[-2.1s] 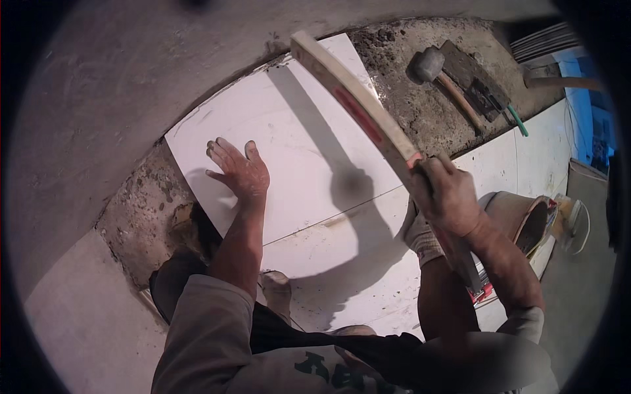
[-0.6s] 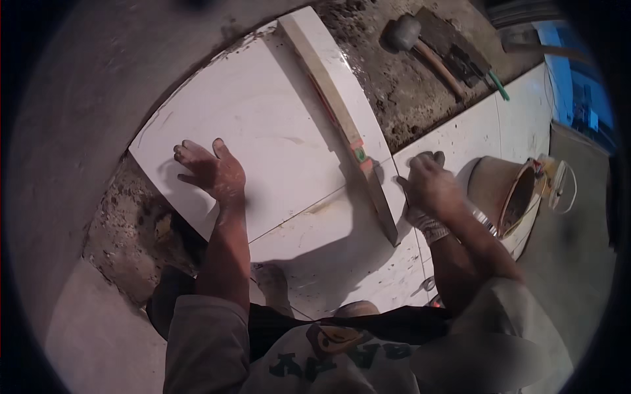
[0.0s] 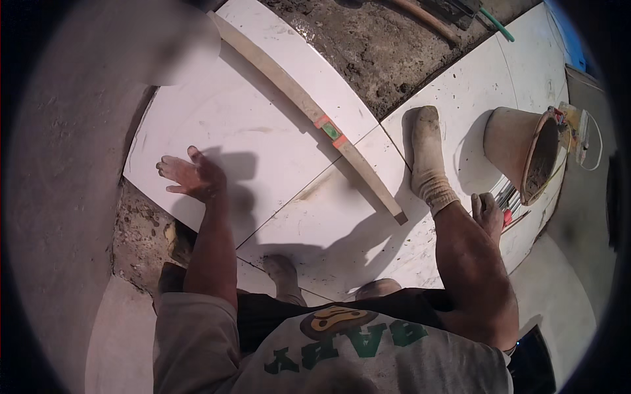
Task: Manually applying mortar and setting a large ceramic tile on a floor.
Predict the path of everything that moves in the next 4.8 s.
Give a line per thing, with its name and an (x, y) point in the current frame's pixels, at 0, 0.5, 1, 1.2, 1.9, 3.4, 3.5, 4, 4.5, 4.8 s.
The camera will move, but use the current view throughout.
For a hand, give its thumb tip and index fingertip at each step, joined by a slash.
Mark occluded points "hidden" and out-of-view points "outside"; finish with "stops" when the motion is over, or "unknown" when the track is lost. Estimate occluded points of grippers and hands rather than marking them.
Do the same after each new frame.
rubber mallet with wooden handle: (422, 15) (422, 15) (422, 15) (422, 15) outside (211, 107) (208, 109) (209, 105) (187, 113) (194, 123)
left hand: (193, 146)/(163, 160) (192, 146)/(162, 159) (191, 147)/(162, 160) (193, 148)/(165, 159) (195, 110)/(166, 107) (194, 110)/(166, 105) (193, 111)/(166, 105) (193, 108)/(164, 104) (210, 116)/(176, 107) (197, 121)/(178, 111)
right hand: (474, 195)/(478, 202) (468, 189)/(473, 190) (456, 174)/(462, 174) (454, 158)/(462, 159) (396, 11)/(407, 7) (213, 131)/(229, 132) (210, 129)/(227, 130) (206, 124)/(228, 128) (197, 135)/(217, 135) (196, 152)/(214, 150)

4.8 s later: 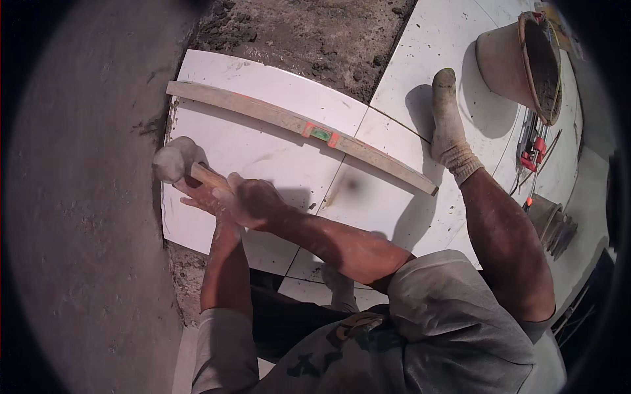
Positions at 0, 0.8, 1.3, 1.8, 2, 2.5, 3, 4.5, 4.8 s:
long spirit level: (305, 127) (305, 127) (305, 127) (305, 127) (305, 127) (305, 127) (321, 132) (313, 130) (313, 130)
rubber mallet with wooden handle: (205, 175) (200, 182) (189, 187) (218, 188) (219, 187) (233, 178) (256, 172) (235, 170) (206, 222)
left hand: (210, 171)/(190, 169) (212, 179)/(195, 173) (219, 180)/(200, 174) (199, 183)/(189, 175) (214, 171)/(184, 174) (223, 163)/(180, 168) (211, 166)/(181, 167) (208, 166)/(182, 168) (187, 190)/(177, 176)
right hand: (214, 199)/(232, 191) (219, 212)/(230, 198) (211, 200)/(219, 182) (234, 207)/(245, 202) (236, 209)/(244, 201) (246, 195)/(252, 191) (340, 154)/(344, 138) (251, 192)/(255, 181) (236, 242)/(229, 210)

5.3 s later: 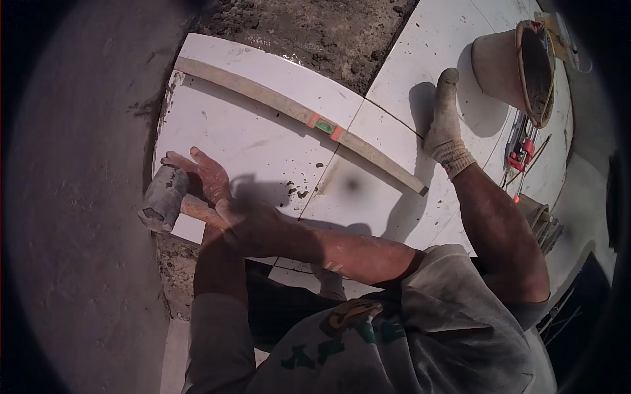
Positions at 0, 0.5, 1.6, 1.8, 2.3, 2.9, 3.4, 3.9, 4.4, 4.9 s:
long spirit level: (310, 118) (310, 118) (296, 105) (300, 96) (445, 53) (436, 138) (478, 177) (533, 196) (476, 42) (302, 89)
rubber mallet with wooden handle: (199, 211) (195, 208) (418, 27) stops
left hand: (180, 169)/(174, 155) (194, 161)/(174, 158) (203, 147)/(175, 150) unknown
right hand: (228, 231)/(227, 215) (223, 226)/(222, 210) (334, 135)/(350, 107) (340, 125)/(348, 111) (491, 75)/(487, 77) (484, 179)/(462, 196) (503, 276)/(531, 259) (521, 297)/(534, 297) (485, 101)/(502, 103) (335, 113)/(344, 104)

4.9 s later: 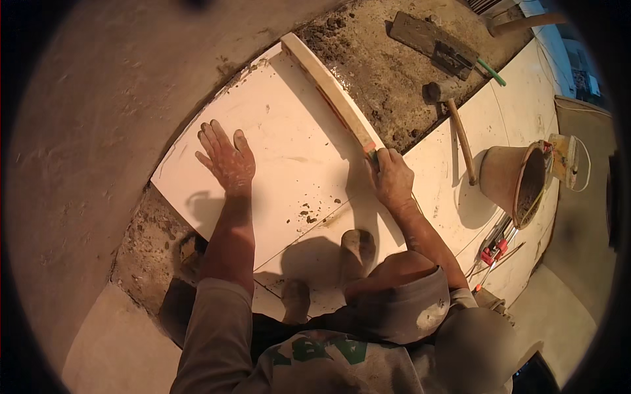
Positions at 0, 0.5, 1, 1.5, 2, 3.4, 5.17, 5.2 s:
long spirit level: (359, 133) (361, 140) (361, 140) (361, 140) (361, 140) (364, 145) (347, 142) (347, 142)
right hand: (369, 164)/(380, 160) (400, 160)/(415, 150) (435, 152)/(439, 153) (434, 154)/(436, 154) (385, 182)/(397, 168) (389, 182)/(405, 163) (388, 219)/(402, 195) (389, 219)/(403, 195)

